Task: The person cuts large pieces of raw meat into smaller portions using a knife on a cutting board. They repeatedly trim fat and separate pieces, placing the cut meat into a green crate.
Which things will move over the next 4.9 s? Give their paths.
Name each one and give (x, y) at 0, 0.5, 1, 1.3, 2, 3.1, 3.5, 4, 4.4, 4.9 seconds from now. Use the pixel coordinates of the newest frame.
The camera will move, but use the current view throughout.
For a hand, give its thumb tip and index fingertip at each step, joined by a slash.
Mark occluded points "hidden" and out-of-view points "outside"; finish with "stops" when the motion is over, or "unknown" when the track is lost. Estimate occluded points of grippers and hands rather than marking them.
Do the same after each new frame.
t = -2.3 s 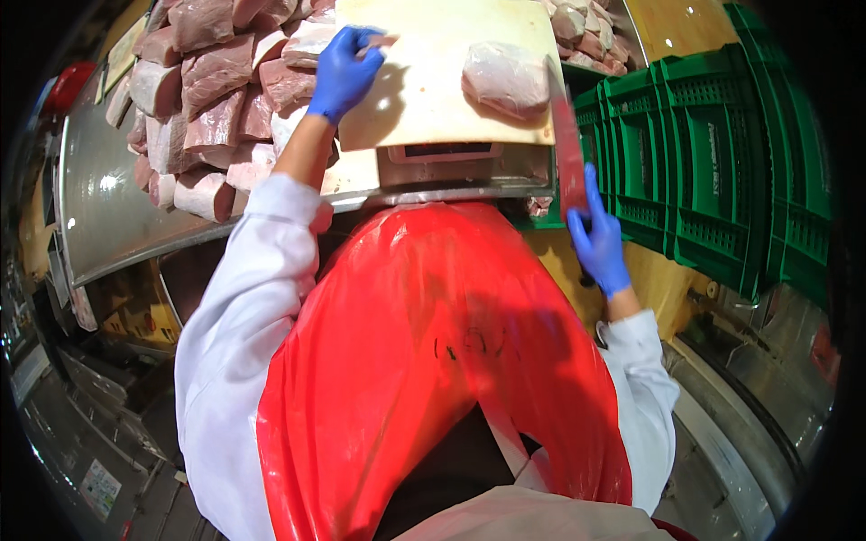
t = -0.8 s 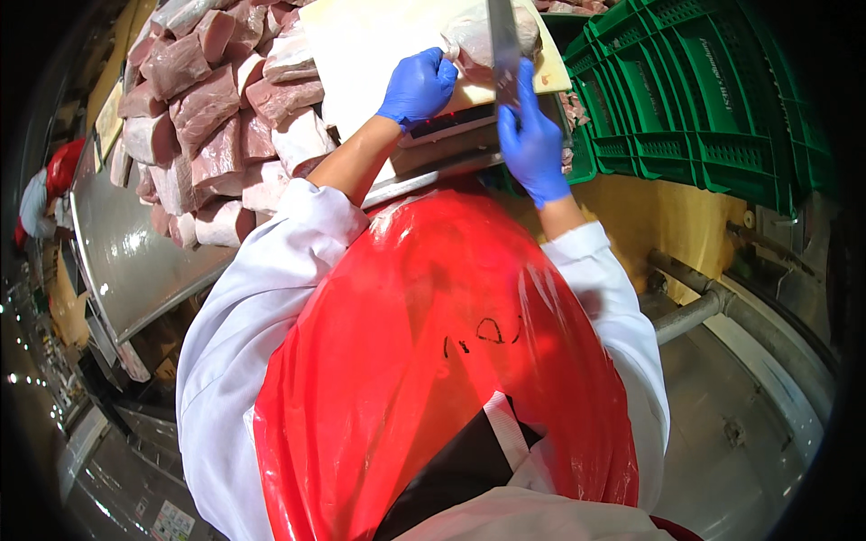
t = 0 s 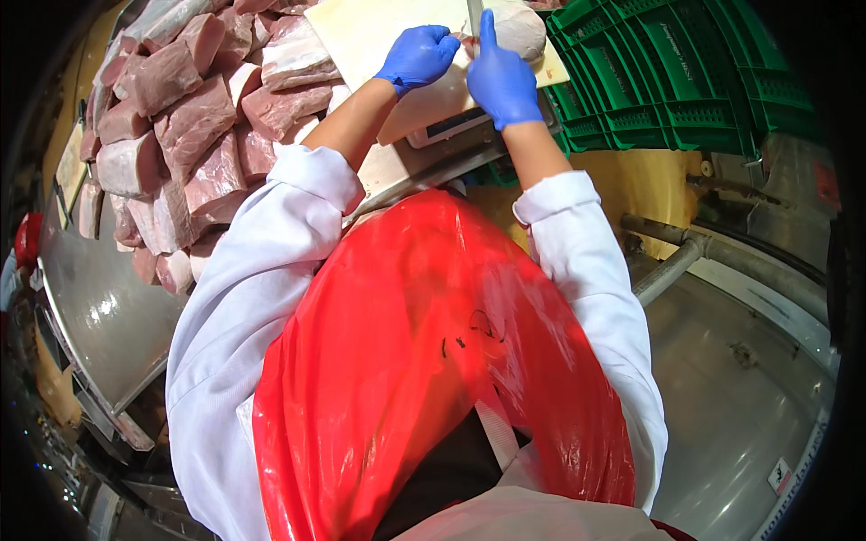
large knife with black handle: (475, 19) (489, 38) (564, 65) (616, 50) (517, 14) (539, 35) (515, 1) (531, 17) (538, 26) (531, 27)
rounded pork chunk with white fat: (514, 32) (508, 35) (500, 57) (500, 57) (482, 44) (482, 33) (496, 31) stops
thin strip of meat trimming: (464, 41) (442, 28) outside hidden hidden hidden hidden hidden hidden hidden
left hand: (450, 37)/(440, 46) (425, 24)/(419, 36) outside outside (486, 6)/(461, 4) (415, 11)/(422, 5) (382, 31)/(376, 25) (340, 44)/(338, 36) (445, 64)/(412, 41) (457, 53)/(435, 51)
right hand: (482, 63)/(491, 18) (503, 86)/(506, 40) (578, 115)/(574, 68) (619, 80)/(622, 48) (510, 13)/(505, 9) (532, 47)/(533, 37) (512, 6)/outside (527, 25)/(525, 9) (533, 43)/(532, 21) (526, 52)/(525, 22)

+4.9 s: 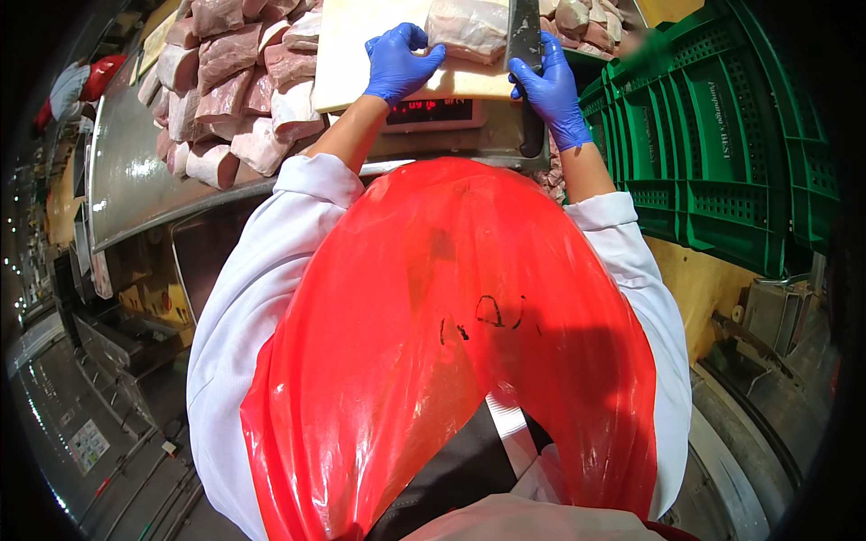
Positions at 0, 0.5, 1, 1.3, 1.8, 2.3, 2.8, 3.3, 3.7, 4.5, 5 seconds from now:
large knife with black handle: (525, 38) (434, 29) (414, 24) (448, 59) (492, 96) (429, 48) (616, 137) (626, 182) (630, 184) (629, 187) (563, 90)
rounded pork chunk with white fat: (468, 27) (468, 27) (468, 27) (468, 27) (468, 27) (468, 27) (465, 27) (445, 17) (462, 0) hidden hidden
thin strip of meat trimming: hidden hidden hidden (433, 56) (419, 57) (429, 64) (487, 81) (545, 105) (545, 105) (545, 105) hidden
left hand: (442, 51)/(422, 45) (428, 48)/(423, 51) (429, 51)/(423, 54) (421, 56)/(415, 60) (397, 56)/(392, 61) (416, 64)/(411, 64) (503, 63)/(487, 34) (455, 11)/outside outside outside (279, 149)/(265, 139)
right hand: (507, 62)/(524, 33) (479, 88)/(459, 38) (473, 82)/(442, 35) (513, 121)/(473, 72) (560, 162)/(521, 110) (495, 107)/(460, 63) (602, 200)/(632, 160) (596, 232)/(633, 206) (604, 232)/(640, 206) (599, 228)/(634, 205) (553, 141)/(564, 116)

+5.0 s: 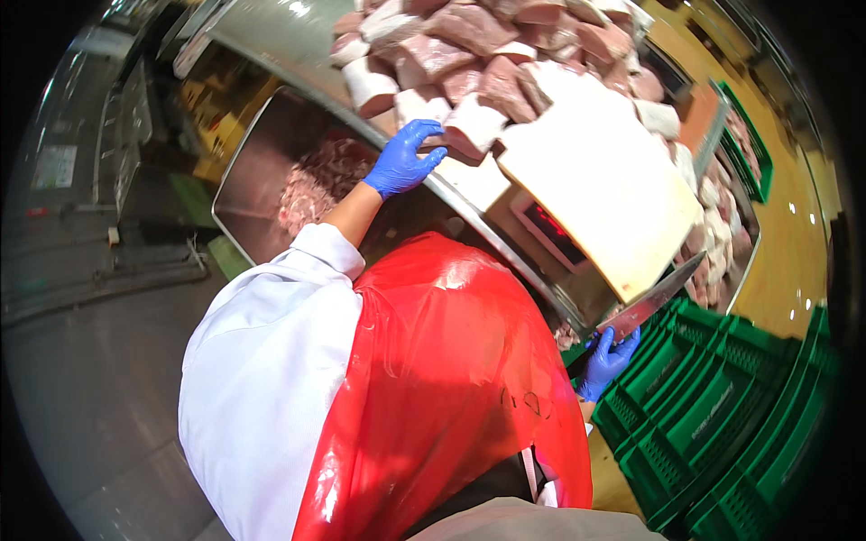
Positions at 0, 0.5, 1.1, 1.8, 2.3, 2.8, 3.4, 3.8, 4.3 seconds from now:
large knife with black handle: (647, 303) (602, 233) (574, 256) (634, 361) (629, 381) (621, 388) (628, 381) (636, 227) (603, 252)
long pork loin chunk with fat cap: (371, 85) (367, 82) (350, 94) (623, 166) (619, 191) stops
left hand: (441, 151)/(438, 130) (384, 103)/(356, 92) (349, 73)/(347, 75) (619, 178)/(676, 144) (599, 325)/(640, 308) (590, 315)/(596, 299) (579, 335)/(611, 325) (543, 264)/(557, 249) (523, 215)/(532, 196)
right hand: (609, 328)/(630, 318) (563, 270)/(590, 256) (527, 287)/(558, 276) (585, 376)/(612, 374) (591, 389)/(612, 389) (584, 399)/(605, 399) (585, 388)/(610, 386) (610, 267)/(649, 244) (617, 312)/(616, 267)

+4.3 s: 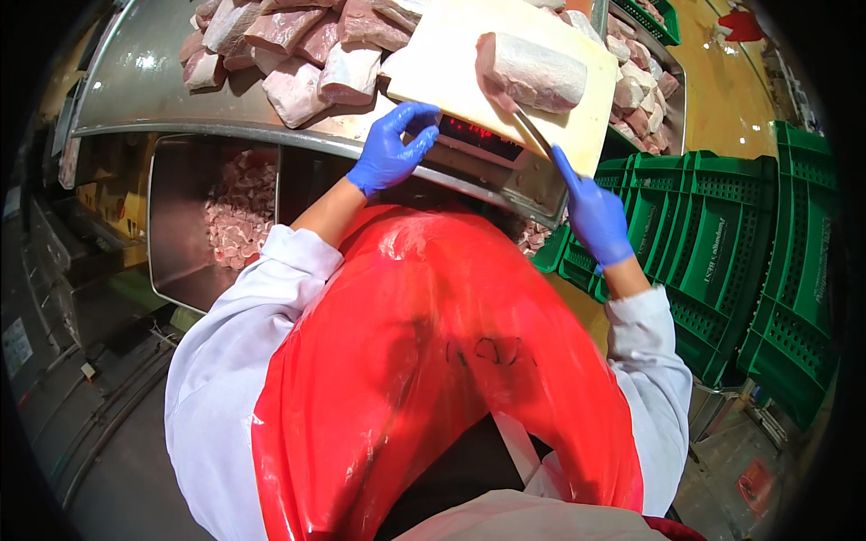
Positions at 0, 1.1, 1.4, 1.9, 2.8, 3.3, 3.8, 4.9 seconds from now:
large knife with black handle: (537, 137) (561, 121) (552, 20) (438, 129) (526, 36) (537, 63) (485, 59) (586, 263)
small pink meat trimming: (503, 101) (407, 26) (407, 21) hidden hidden hidden hidden hidden
left hand: (437, 132)/(439, 110) (401, 21)/(405, 21) (411, 13)/(413, 5) (454, 6)/(453, 4) (503, 34)/(500, 34) (499, 60)/(506, 57) (485, 45)/(487, 47) (473, 36)/(475, 33)
right hand: (577, 191)/(557, 146) (549, 184)/(579, 136) (538, 31)/(575, 19) (406, 184)/(458, 139) (491, 68)/(532, 53) (518, 74)/(569, 60) (464, 132)/(491, 87) (537, 291)/(576, 284)

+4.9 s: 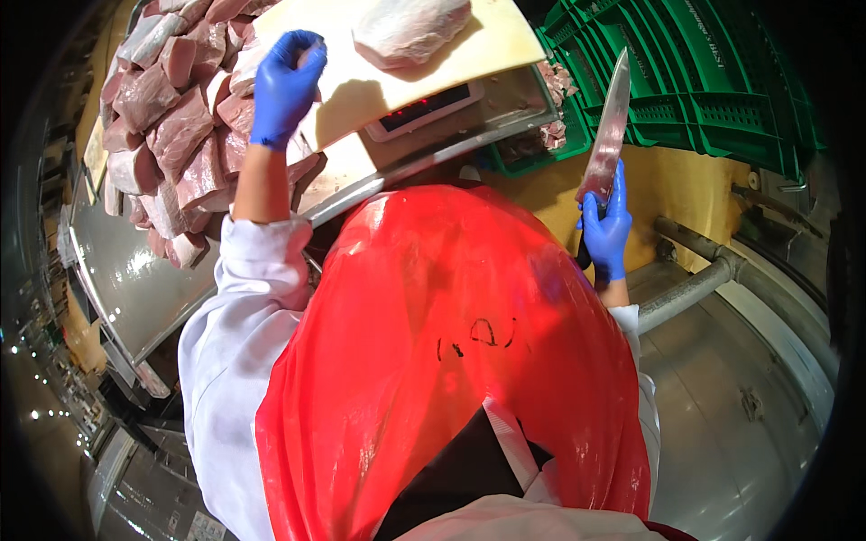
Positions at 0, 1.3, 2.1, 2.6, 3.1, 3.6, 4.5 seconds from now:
large knife with black handle: (608, 135) (530, 89) (458, 76) (592, 79) (640, 116) (642, 119) (404, 63)
smooth pork loin chunk with fat cap: hidden hidden hidden hidden hidden (434, 33) (408, 27)
pink meat slice: hidden (434, 75) (400, 82) (320, 56) hidden hidden hidden
left hand: (323, 46)/(322, 42) (400, 85)/(375, 91) (383, 85)/(376, 90) (318, 50)/(312, 45) outside (431, 55)/(431, 8) (257, 128)/(207, 147)
right hand: (585, 194)/(614, 161) (583, 132)/(557, 91) (557, 108)/(499, 73) (613, 143)/(617, 90) (633, 166)/(654, 129) (634, 168)/(656, 131) (506, 79)/(446, 62)

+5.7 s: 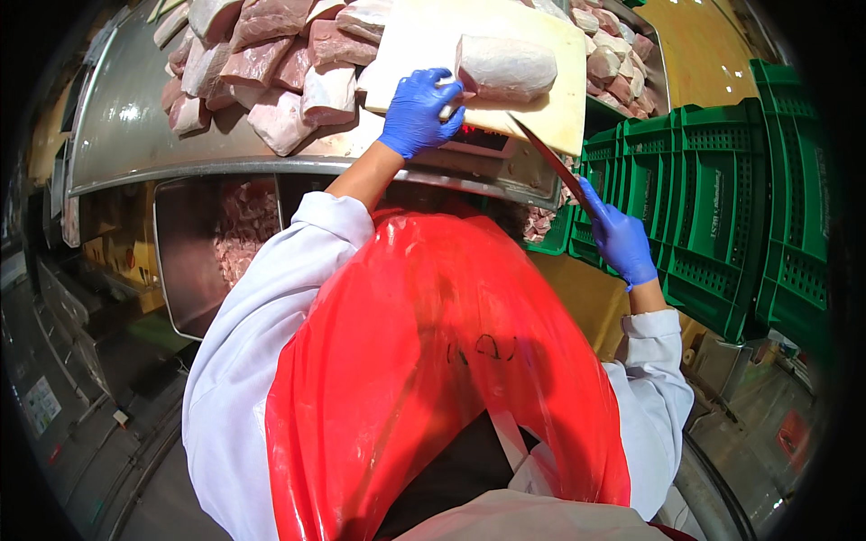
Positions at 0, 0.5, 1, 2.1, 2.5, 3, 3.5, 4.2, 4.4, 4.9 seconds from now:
large knife with black handle: (555, 162) (490, 58) (473, 77) (511, 31) (453, 83) (515, 50) (485, 45) (478, 94) (504, 141) (544, 166)
small fatty meat trimming: (453, 104) (373, 60) (366, 50) hidden hidden hidden hidden hidden hidden hidden
flat pink meat slice: hidden hidden hidden hidden (456, 65) (473, 69) (467, 71) (450, 68) (428, 56) (182, 197)
left hand: (450, 103)/(450, 87) (372, 46)/(381, 40) (370, 5)/(372, 19) (421, 53)/(419, 56) (408, 37)/(408, 40) (473, 60)/(469, 53) (472, 58)/(472, 50) (447, 51)/(445, 41) (420, 42)/(417, 36) (159, 202)/(170, 203)
right hand: (595, 218)/(581, 176) (487, 103)/(509, 58) (475, 159)/(484, 109) (496, 51)/(541, 29) (432, 145)/(468, 98) (502, 73)/(542, 51) (482, 86)/(501, 55) (521, 188)/(497, 122) (538, 236)/(524, 177) (545, 229)/(565, 185)

